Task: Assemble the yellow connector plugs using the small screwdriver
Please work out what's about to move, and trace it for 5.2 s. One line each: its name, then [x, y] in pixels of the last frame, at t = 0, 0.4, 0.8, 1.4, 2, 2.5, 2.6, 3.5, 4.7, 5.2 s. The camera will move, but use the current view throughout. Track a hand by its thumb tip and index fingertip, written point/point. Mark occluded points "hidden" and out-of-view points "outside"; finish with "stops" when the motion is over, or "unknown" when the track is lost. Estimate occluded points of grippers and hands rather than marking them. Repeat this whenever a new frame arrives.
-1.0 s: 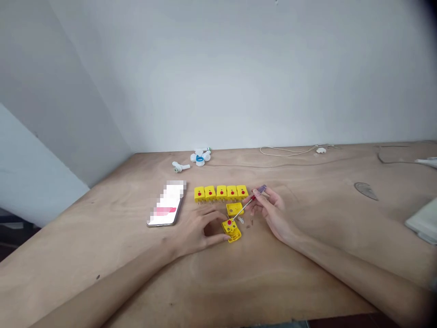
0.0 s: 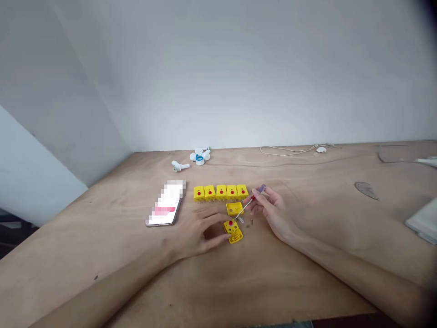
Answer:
left hand: [229, 237]/[236, 222] [229, 241]/[237, 224] [231, 239]/[237, 224] [235, 246]/[225, 221] [236, 247]/[221, 227] [230, 241]/[229, 223] [231, 241]/[230, 224] unknown
right hand: [254, 191]/[253, 196] [256, 189]/[255, 194] [259, 187]/[258, 191] [257, 194]/[253, 197] [254, 196]/[253, 201] [254, 200]/[253, 200] [257, 198]/[255, 202] [259, 199]/[252, 198] [252, 205]/[252, 202] [251, 206]/[249, 205]

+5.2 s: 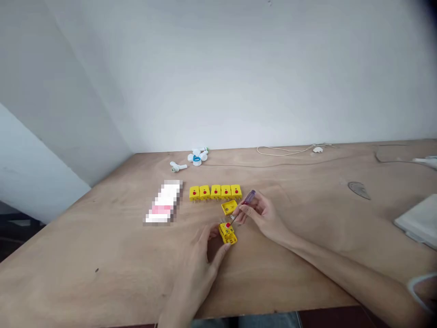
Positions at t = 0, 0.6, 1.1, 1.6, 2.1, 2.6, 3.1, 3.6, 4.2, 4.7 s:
small screwdriver with purple and red handle: [242, 206] [241, 205] [242, 203] [245, 206] [244, 207] [257, 185] [244, 206] [239, 211] stops
open yellow connector plug body with red dot: [228, 233] [228, 234] [229, 234] [228, 233] [230, 235] [229, 234] [229, 234] [229, 234] [228, 235] [219, 234]
left hand: [225, 241]/[224, 230] [224, 240]/[225, 230] [225, 242]/[225, 230] [222, 239]/[224, 227] [226, 243]/[226, 229] [225, 244]/[225, 230] [223, 242]/[223, 225] [223, 242]/[227, 227] [229, 241]/[222, 231] [215, 241]/[220, 227]
right hand: [241, 206]/[240, 204] [240, 206]/[240, 206] [244, 202]/[238, 199] [240, 205]/[244, 206] [245, 203]/[241, 206] [253, 187]/[253, 193] [237, 212]/[234, 217] [234, 216]/[233, 222] [233, 217]/[229, 222] [235, 218]/[236, 222]

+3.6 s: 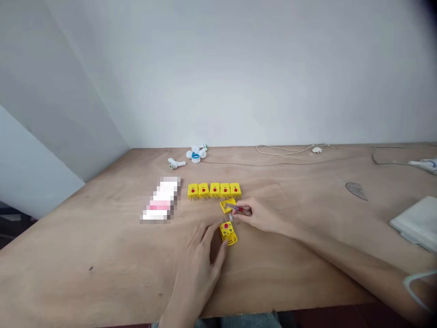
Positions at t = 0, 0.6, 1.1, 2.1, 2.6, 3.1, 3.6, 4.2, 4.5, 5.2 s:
small screwdriver with purple and red handle: [238, 210] [237, 211] [237, 212] [230, 209] [228, 209] [232, 194] [234, 201] [233, 202] [235, 204] [237, 200]
open yellow connector plug body with red dot: [228, 233] [226, 234] [217, 233] [220, 230] stops
left hand: [222, 241]/[226, 226] [227, 240]/[221, 230] [214, 240]/[218, 225] [212, 237]/[212, 229] [215, 237]/[216, 227] stops
right hand: [233, 214]/[232, 220] [232, 216]/[228, 220] [234, 216]/[235, 220] [225, 218]/[228, 220] [226, 224]/[227, 221] [230, 191]/[228, 204] [237, 196]/[231, 198] [234, 198]/[230, 202] [227, 207]/[231, 200] [232, 199]/[234, 196]

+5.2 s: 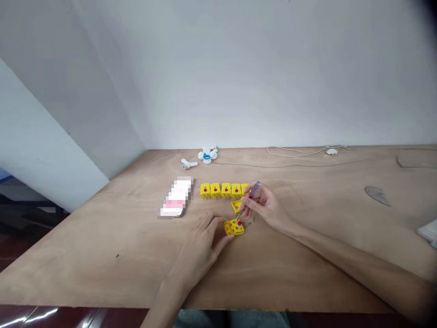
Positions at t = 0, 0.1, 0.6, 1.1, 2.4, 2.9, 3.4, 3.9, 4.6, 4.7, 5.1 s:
small screwdriver with purple and red handle: [249, 200] [249, 199] [248, 199] [247, 199] [248, 201] [260, 195] [259, 195] [261, 194] [256, 205] [255, 206] [253, 208]
open yellow connector plug body with red dot: [234, 227] [234, 226] [233, 226] [231, 224] [233, 226] [229, 230] [233, 236] [238, 233] stops
left hand: [229, 233]/[230, 226] [229, 233]/[230, 226] [228, 232]/[228, 226] [226, 230]/[227, 226] [228, 232]/[229, 225] [232, 241]/[220, 239] [217, 237]/[237, 223] [231, 241]/[231, 226] [233, 237]/[233, 228] stops
right hand: [244, 198]/[246, 196] [248, 197]/[244, 193] [244, 196]/[245, 195] [242, 200]/[244, 200] [245, 199]/[243, 204] [257, 188]/[256, 193] [266, 182]/[258, 189] [264, 186]/[255, 192] [261, 201]/[252, 205] [260, 201]/[251, 206] [248, 206]/[250, 208]

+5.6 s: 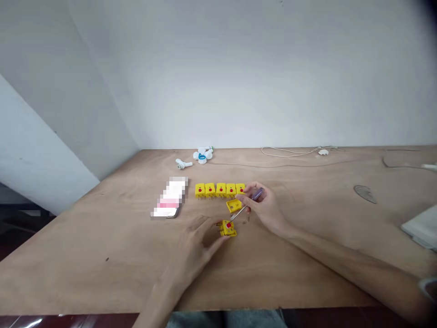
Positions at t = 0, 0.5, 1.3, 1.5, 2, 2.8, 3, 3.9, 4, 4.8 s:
small screwdriver with purple and red handle: [247, 203] [249, 205] [252, 204] [250, 202] [255, 208] [254, 210] [255, 211] [255, 211] [254, 210] [256, 215]
right hand: [238, 196]/[245, 195] [248, 198]/[253, 204] [254, 193]/[258, 205] [253, 194]/[245, 201] [254, 202]/[256, 213] [257, 205]/[253, 211] [255, 201]/[249, 206] [253, 208]/[251, 208] [251, 205]/[251, 208] [252, 207]/[257, 219]

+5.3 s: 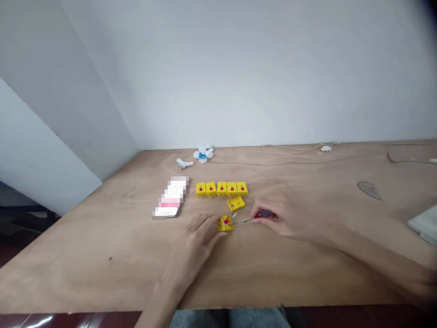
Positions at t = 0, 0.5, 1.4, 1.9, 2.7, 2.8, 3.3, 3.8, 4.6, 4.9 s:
small screwdriver with purple and red handle: [257, 216] [252, 214] [252, 210] [253, 210] [256, 214] [256, 214] [258, 193] [256, 198] [248, 213] [250, 212]
left hand: [222, 229]/[224, 220] [222, 229]/[225, 222] [221, 227]/[222, 223] [221, 228]/[223, 220] [221, 228]/[225, 222] [219, 228]/[222, 220] [218, 230]/[224, 219] [223, 233]/[233, 217] [221, 230]/[221, 220] [216, 224]/[224, 213]
right hand: [255, 219]/[255, 223] [250, 210]/[250, 213] [252, 205]/[250, 206] [252, 203]/[250, 204] [250, 202]/[245, 209] [249, 203]/[248, 212] [256, 190]/[249, 190] [247, 197]/[249, 208] [239, 218]/[233, 217] [238, 219]/[235, 218]

